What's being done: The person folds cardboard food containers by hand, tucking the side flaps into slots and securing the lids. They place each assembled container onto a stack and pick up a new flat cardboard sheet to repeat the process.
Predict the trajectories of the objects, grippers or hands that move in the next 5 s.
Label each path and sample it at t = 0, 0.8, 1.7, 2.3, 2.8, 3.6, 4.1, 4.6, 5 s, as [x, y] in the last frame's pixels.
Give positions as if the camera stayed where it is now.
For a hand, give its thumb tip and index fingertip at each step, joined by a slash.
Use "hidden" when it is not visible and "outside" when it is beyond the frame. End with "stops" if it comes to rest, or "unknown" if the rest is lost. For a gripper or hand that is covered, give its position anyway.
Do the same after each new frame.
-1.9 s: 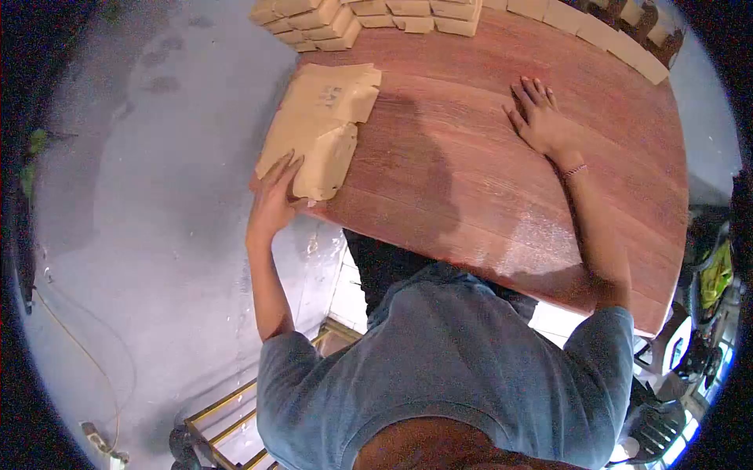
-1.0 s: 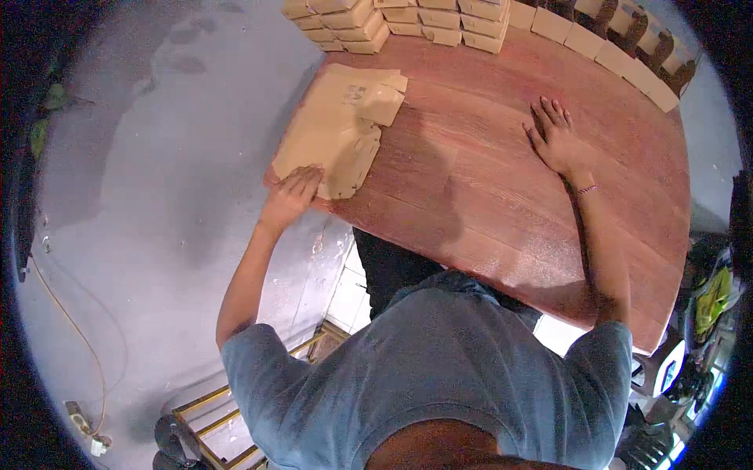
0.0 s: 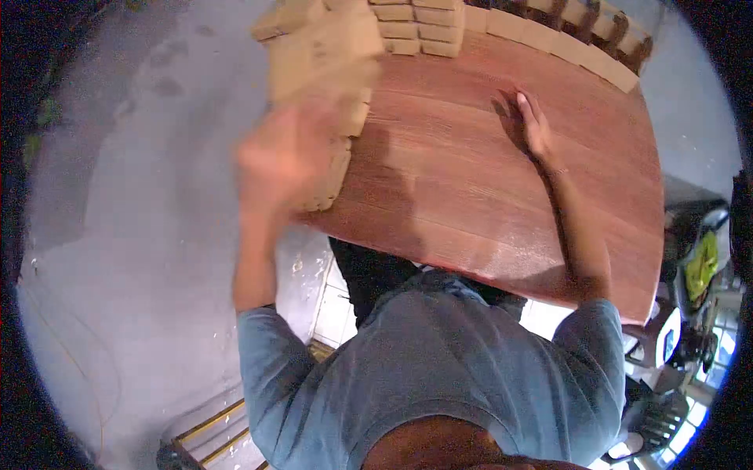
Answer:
flat brown cardboard box blank: [320, 82] [469, 167] [469, 167] hidden hidden hidden hidden hidden hidden
flat brown cardboard box blank: [338, 153] [338, 153] [379, 118] [476, 168] [471, 168] [471, 168] [471, 168] [471, 168] hidden
flat brown cardboard box blank: hidden hidden [315, 137] [315, 137] [315, 137] [311, 139] [310, 139] [391, 94] [469, 177]
left hand: [321, 118]/[321, 105] [299, 217]/[297, 179] [395, 169]/[400, 159] [432, 230]/[432, 202] [320, 212]/[307, 177] [315, 205]/[322, 194] [291, 186]/[292, 180] [411, 195]/[419, 178] [489, 263]/[499, 251]
right hand: [522, 97]/[517, 89] [499, 123]/[501, 100] [506, 113]/[508, 101] [493, 141]/[499, 109] [492, 136]/[499, 109] [494, 133]/[499, 109] [495, 133]/[499, 110] [505, 118]/[506, 108] [501, 122]/[505, 111]

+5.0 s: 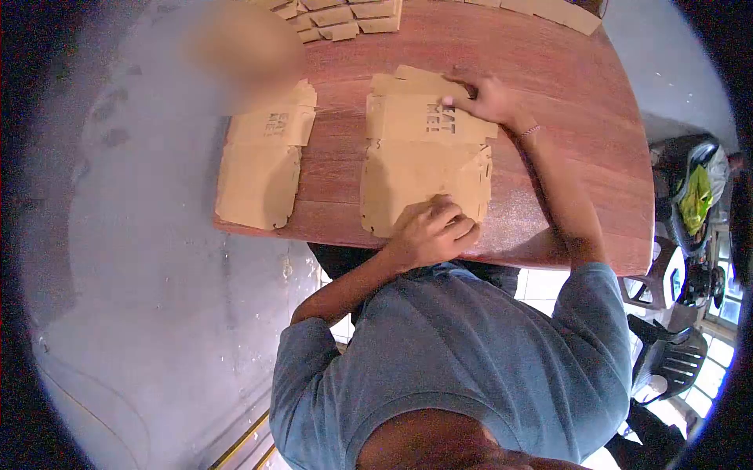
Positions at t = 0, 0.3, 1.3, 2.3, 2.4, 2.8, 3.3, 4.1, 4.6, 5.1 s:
flat brown cardboard box blank: [265, 155] [265, 155] [265, 155] [259, 154] [259, 154] [258, 155] [174, 125] [401, 92] [388, 13] [430, 21]
left hand: [463, 243]/[472, 228] [460, 245]/[467, 227] [274, 228]/[270, 216] [259, 221]/[261, 210] [261, 220]/[265, 212] [243, 215]/[246, 211] [132, 184]/[123, 186] [370, 93]/[375, 71] outside [471, 24]/outside
right hand: [451, 91]/[455, 78] [449, 102]/[459, 80] [447, 100]/[456, 72] [448, 99]/[459, 78] [448, 100]/[458, 78] [447, 99]/[457, 76] [452, 97]/[461, 75] [436, 99]/[415, 60] outside outside

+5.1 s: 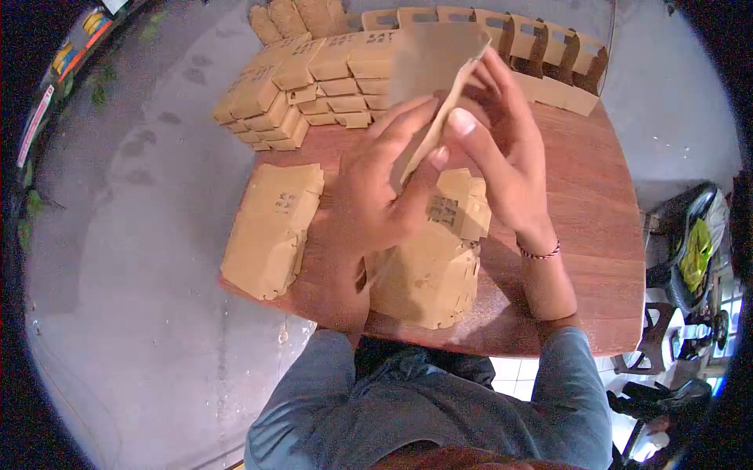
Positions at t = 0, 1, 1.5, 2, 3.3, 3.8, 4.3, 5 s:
flat brown cardboard box blank: [426, 135] [414, 173] [437, 194] [438, 196] [417, 190] [422, 186] [419, 181] [430, 186]
left hand: [450, 159]/[435, 99] [410, 140]/[411, 131] [419, 159]/[416, 154] [426, 164]/[423, 166] [420, 187]/[422, 168] [424, 184]/[419, 163] [420, 180]/[419, 165] [411, 156]/[416, 154]
right hand: [455, 117]/[475, 47] [443, 158]/[427, 134] [442, 181]/[439, 160] [450, 186]/[448, 170] [446, 193]/[454, 165] [440, 199]/[454, 161] [438, 198]/[436, 150] [443, 172]/[432, 154]

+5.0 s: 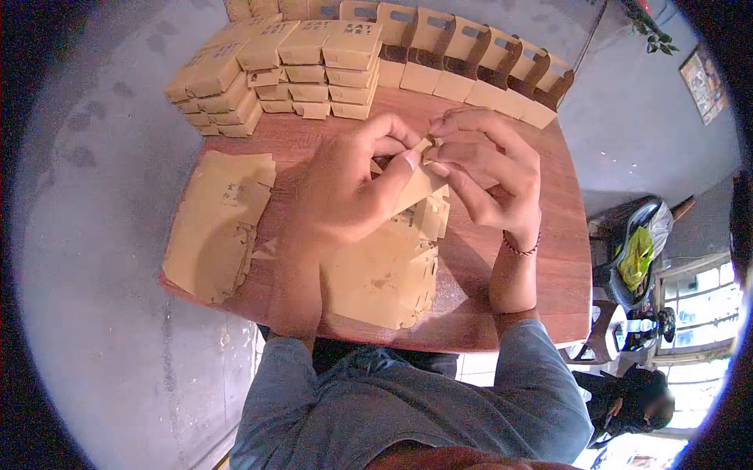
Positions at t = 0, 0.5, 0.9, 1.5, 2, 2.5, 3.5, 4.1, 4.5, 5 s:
flat brown cardboard box blank: [412, 186] [410, 198] [420, 200] [419, 204] [413, 211] [415, 216] [420, 205] [421, 204] [421, 202] [415, 198]
left hand: [412, 154]/[411, 152] [416, 166]/[411, 165] [420, 191]/[424, 175] [425, 199]/[428, 180] [431, 205]/[430, 194] [424, 193]/[421, 184] [425, 184]/[428, 184] [422, 176]/[423, 178] [416, 169]/[415, 172] [409, 165]/[407, 164]
right hand: [441, 173]/[437, 154] [445, 191]/[450, 177] [437, 189]/[439, 145] [438, 208]/[442, 163] [449, 217]/[458, 176] [448, 207]/[447, 187] [447, 216]/[451, 193] [461, 186]/[460, 174] [451, 186]/[449, 171] [450, 191]/[445, 172]

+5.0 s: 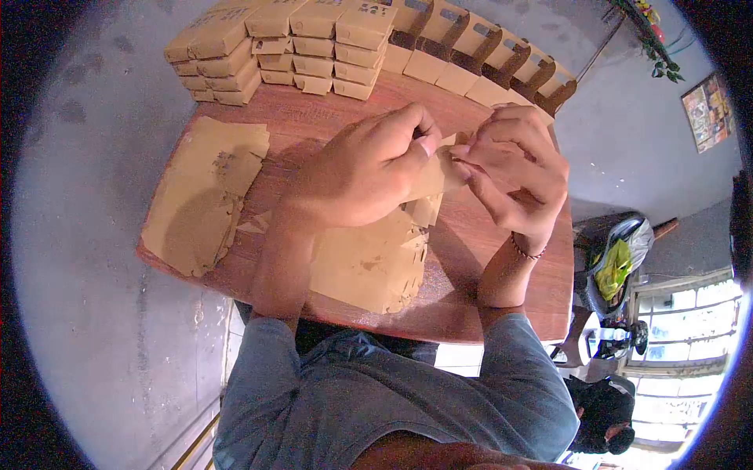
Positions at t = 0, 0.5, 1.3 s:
flat brown cardboard box blank: [431, 176] [438, 173] [437, 152]
left hand: [428, 143]/[422, 143] [433, 141]/[427, 145] [440, 131]/[435, 128]
right hand: [467, 173]/[467, 153] [464, 174]/[464, 157] [468, 145]/[473, 134]

